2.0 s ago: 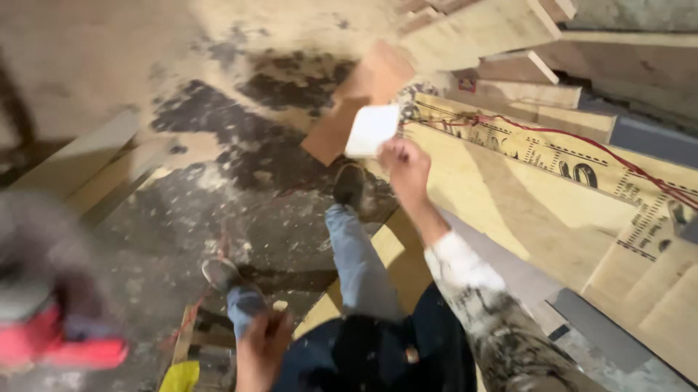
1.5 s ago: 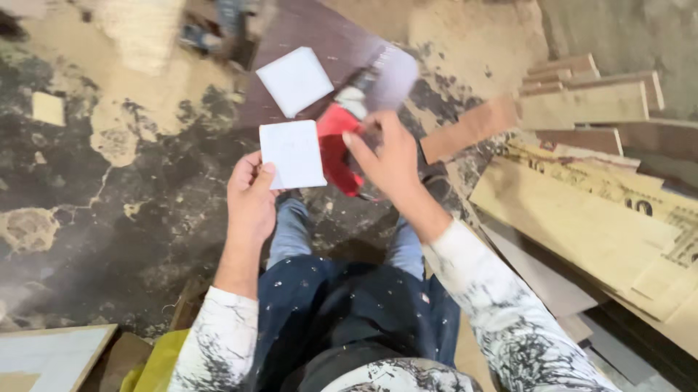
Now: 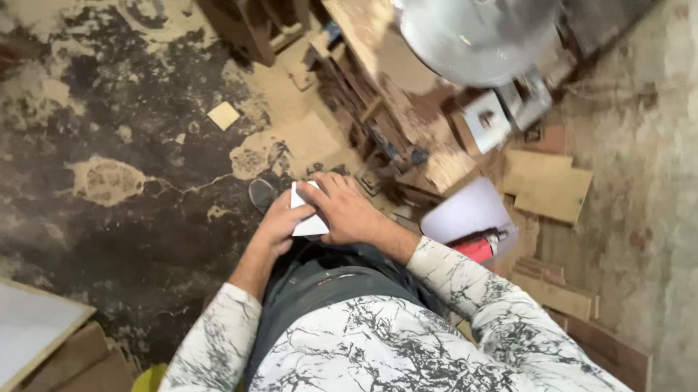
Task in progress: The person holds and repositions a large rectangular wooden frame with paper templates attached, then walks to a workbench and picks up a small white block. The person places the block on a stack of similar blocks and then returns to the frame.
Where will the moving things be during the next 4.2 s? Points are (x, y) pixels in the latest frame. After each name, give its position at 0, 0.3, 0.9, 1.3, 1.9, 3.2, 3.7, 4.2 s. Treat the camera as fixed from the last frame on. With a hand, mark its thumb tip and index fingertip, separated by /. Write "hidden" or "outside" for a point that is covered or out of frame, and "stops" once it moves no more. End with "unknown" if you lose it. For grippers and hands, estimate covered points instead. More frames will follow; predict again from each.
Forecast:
small white square wooden block: (309, 210) (226, 150) (157, 110) (158, 148) (100, 80) outside outside outside
small white square wooden block: (224, 115) (224, 115) (224, 115) (223, 115) (174, 83) hidden hidden hidden
left hand: (314, 204)/(315, 182) (232, 150)/(232, 138) (153, 119)/(155, 118) (151, 143)/(154, 144) (102, 81)/(98, 77) outside outside outside
right hand: (323, 238)/(300, 185) (245, 166)/(241, 107) (237, 105)/(241, 95) (210, 124)/(218, 99) (164, 42)/(162, 55) outside outside outside

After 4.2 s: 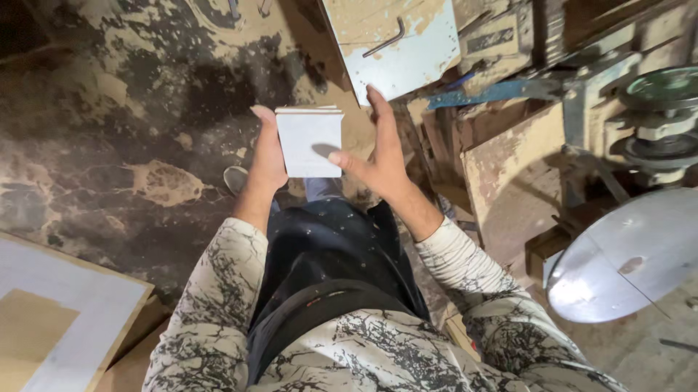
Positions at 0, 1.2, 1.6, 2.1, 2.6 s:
small white square wooden block: (310, 142) outside outside outside outside
left hand: (257, 111)/(307, 112) outside outside outside outside
right hand: (332, 151)/(374, 84) outside outside outside outside

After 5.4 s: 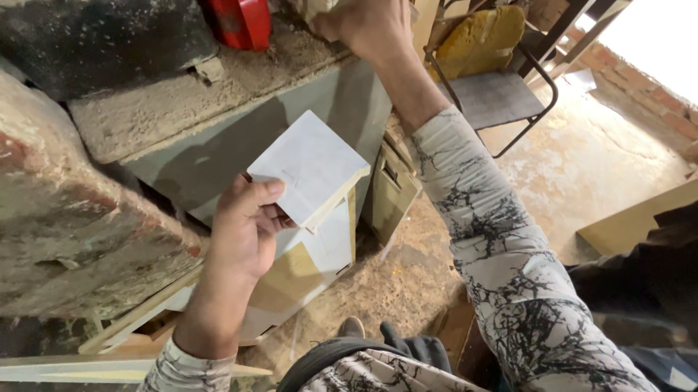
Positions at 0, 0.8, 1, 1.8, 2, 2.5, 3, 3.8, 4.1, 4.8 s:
small white square wooden block: (309, 170) (346, 79) (367, 26) outside outside outside outside outside outside hidden
left hand: (270, 188)/(273, 172) (311, 85)/(311, 91) (335, 18)/(330, 34) (365, 3)/outside (374, 47)/outside (360, 34)/outside (351, 19)/outside (361, 189)/(342, 164) (310, 249)/(294, 235) (269, 338)/(257, 334)
right hand: (319, 25)/(343, 3) outside unknown

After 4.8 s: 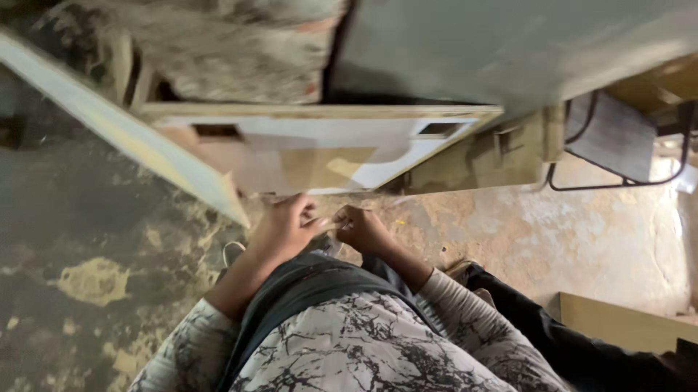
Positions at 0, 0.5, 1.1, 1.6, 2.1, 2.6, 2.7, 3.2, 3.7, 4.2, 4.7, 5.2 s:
large wood-edged panel with white paper template: (136, 139) (136, 139) (42, 151) outside hidden hidden hidden hidden hidden hidden hidden hidden
left hand: (325, 220)/(314, 208) (114, 266)/(121, 246) outside outside outside outside outside outside outside outside outside outside
right hand: (333, 230)/(336, 219) (119, 215)/(112, 220) (0, 85)/outside outside outside outside outside outside outside outside outside unknown

